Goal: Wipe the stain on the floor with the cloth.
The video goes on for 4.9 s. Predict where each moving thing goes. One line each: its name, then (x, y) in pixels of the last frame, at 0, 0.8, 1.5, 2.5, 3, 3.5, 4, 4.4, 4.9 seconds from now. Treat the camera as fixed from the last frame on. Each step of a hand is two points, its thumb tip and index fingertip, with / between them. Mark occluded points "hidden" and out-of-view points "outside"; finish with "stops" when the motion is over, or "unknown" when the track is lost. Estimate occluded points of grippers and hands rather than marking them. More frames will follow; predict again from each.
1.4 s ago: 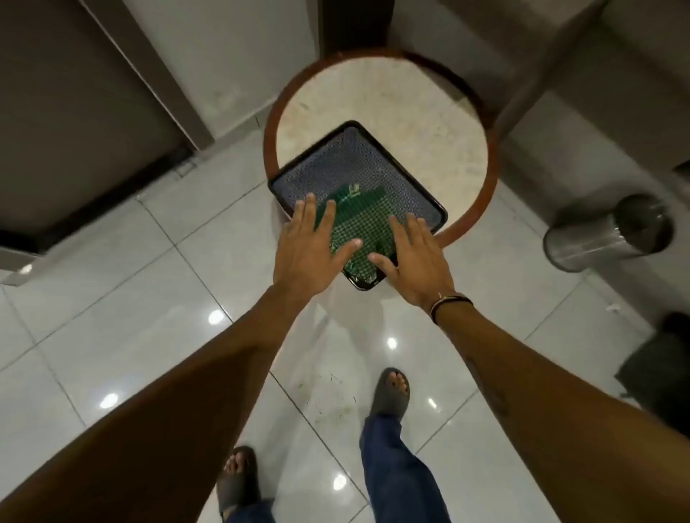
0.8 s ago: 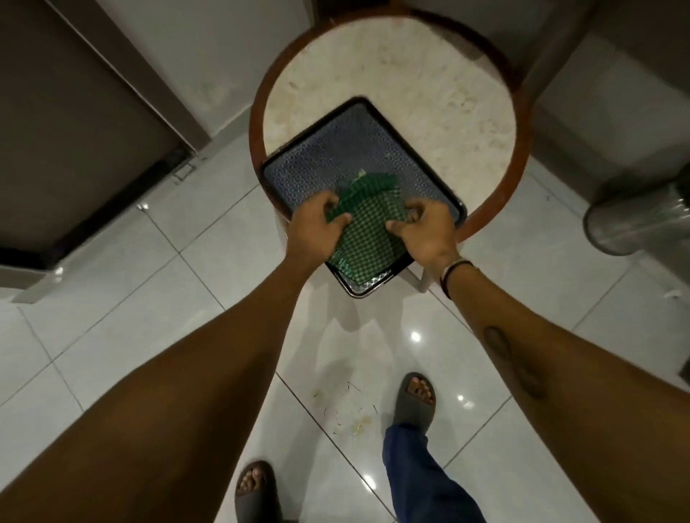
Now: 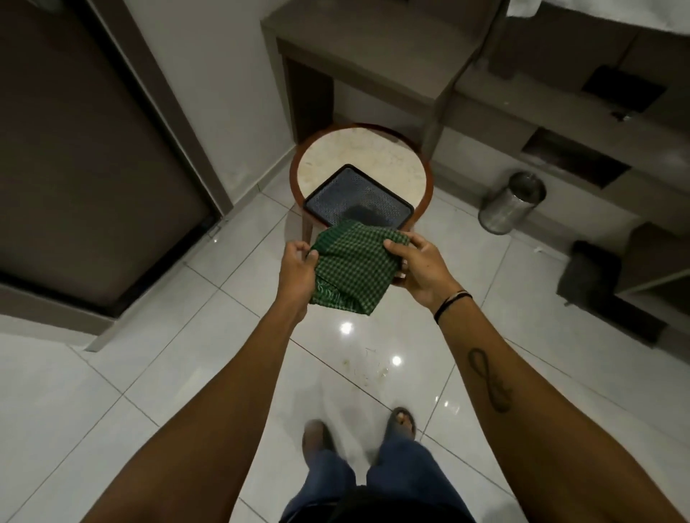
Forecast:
green checkered cloth: (355, 265) (371, 379) (369, 425) (381, 387) (384, 374) (394, 370) (380, 357) (387, 354) (375, 344)
left hand: (311, 250)/(313, 250) (355, 375)/(354, 373) (355, 423)/(352, 422) (350, 423)/(337, 382) (351, 422)/(333, 380) (355, 407)/(335, 370) (355, 405)/(335, 369) (355, 405)/(334, 369) (337, 393)/(318, 362)
right hand: (383, 246)/(387, 238) (385, 369)/(387, 361) (386, 426)/(388, 410) (373, 382)/(385, 370) (376, 369)/(391, 362) (388, 363)/(404, 359) (371, 352)/(385, 345) (380, 347)/(395, 342) (367, 341)/(380, 332)

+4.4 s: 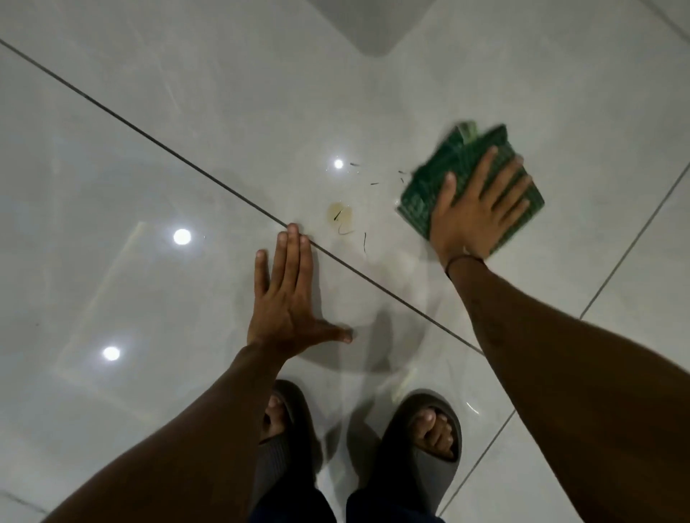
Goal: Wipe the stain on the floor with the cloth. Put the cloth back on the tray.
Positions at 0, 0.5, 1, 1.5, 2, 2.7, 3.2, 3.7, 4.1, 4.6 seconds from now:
green checkered cloth: (470, 190) (437, 158) (391, 148) (371, 154) (394, 106) (351, 201) (365, 169) (442, 151) (365, 254) hidden
left hand: (365, 336)/(303, 235) (314, 302)/(252, 213) (312, 297)/(250, 213) (312, 298)/(251, 213) (327, 268)/(268, 175) (308, 305)/(253, 219) (311, 298)/(256, 213) (311, 299)/(253, 213) (347, 259)/(317, 251) unknown
right hand: (453, 168)/(501, 152) (412, 144)/(455, 117) (358, 145)/(392, 102) (336, 153)/(370, 105) (351, 107)/(388, 55) (323, 215)/(327, 158) (330, 173)/(351, 120) (408, 156)/(441, 119) (388, 253)/(427, 227) unknown

